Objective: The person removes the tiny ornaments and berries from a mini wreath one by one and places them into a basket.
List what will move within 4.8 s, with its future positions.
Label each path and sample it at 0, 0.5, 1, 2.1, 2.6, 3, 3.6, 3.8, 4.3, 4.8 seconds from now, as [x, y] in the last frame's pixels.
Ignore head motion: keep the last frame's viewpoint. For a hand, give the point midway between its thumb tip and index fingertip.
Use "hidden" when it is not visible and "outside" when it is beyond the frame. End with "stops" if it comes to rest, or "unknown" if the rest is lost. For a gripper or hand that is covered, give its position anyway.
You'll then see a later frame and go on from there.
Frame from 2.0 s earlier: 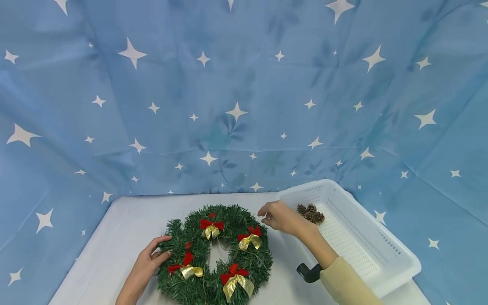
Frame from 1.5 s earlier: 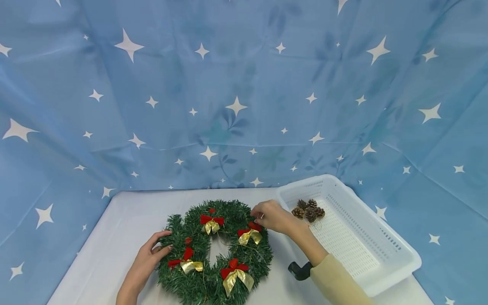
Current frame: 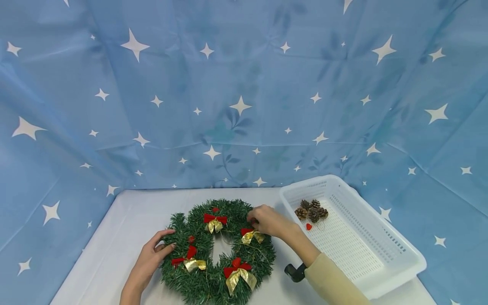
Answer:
small red ornament: hidden hidden [254, 219] [270, 210] [286, 206] [300, 207] [309, 215] [311, 218] [306, 222] hidden
right hand: [253, 225] [253, 222] [256, 219] [270, 213] [287, 210] [302, 211] [310, 218] [310, 223] [306, 227] [302, 229]

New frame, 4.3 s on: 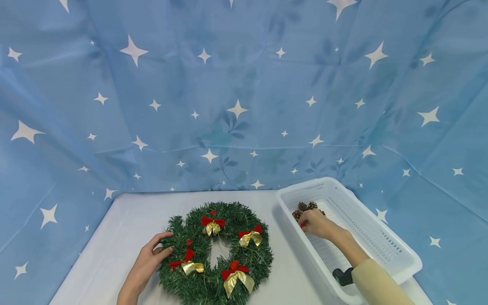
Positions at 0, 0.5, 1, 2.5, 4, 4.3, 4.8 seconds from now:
right hand: [303, 229] [300, 230] [297, 231] [295, 208] [257, 205] [251, 206] [241, 207]

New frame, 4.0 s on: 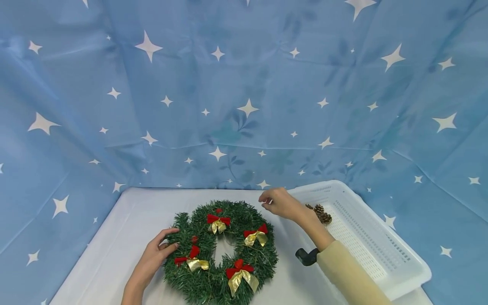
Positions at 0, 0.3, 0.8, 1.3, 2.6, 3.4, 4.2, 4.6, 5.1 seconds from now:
small red ornament: [219, 210] [219, 210] [219, 210] [219, 210] [218, 209] hidden hidden [233, 203] [246, 200]
right hand: [264, 205] [257, 205] [247, 206] [236, 206] [219, 211] [221, 211] [225, 208] [232, 207] [244, 205]

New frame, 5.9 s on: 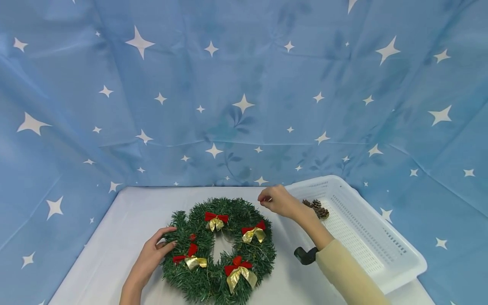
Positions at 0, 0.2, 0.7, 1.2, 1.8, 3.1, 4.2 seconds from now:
small red ornament: [265, 199] [271, 199] [285, 200] [302, 202] [315, 210] [319, 227] [319, 230]
right hand: [263, 204] [269, 204] [284, 204] [301, 206] [315, 215] [321, 229] [321, 229]

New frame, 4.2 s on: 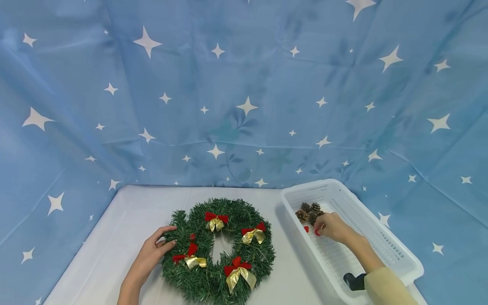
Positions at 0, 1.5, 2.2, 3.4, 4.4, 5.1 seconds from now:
right hand: [320, 232] [305, 228] [292, 235] [254, 254] [237, 266] [238, 264]

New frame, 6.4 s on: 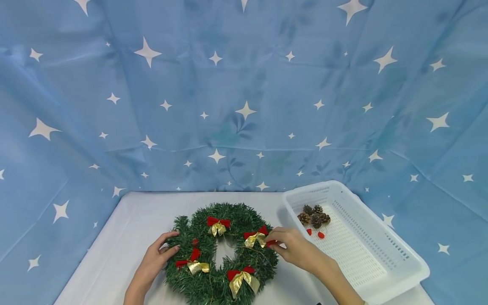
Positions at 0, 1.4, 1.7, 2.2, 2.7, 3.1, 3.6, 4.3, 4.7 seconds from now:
small red ornament: [271, 243] [311, 226] [316, 223] [317, 224] [317, 226] [314, 230] [314, 232] [314, 235] [314, 236]
right hand: [271, 248] [312, 228] [316, 226] [317, 227] [317, 230] [315, 235] [316, 238] [317, 234] [315, 229]

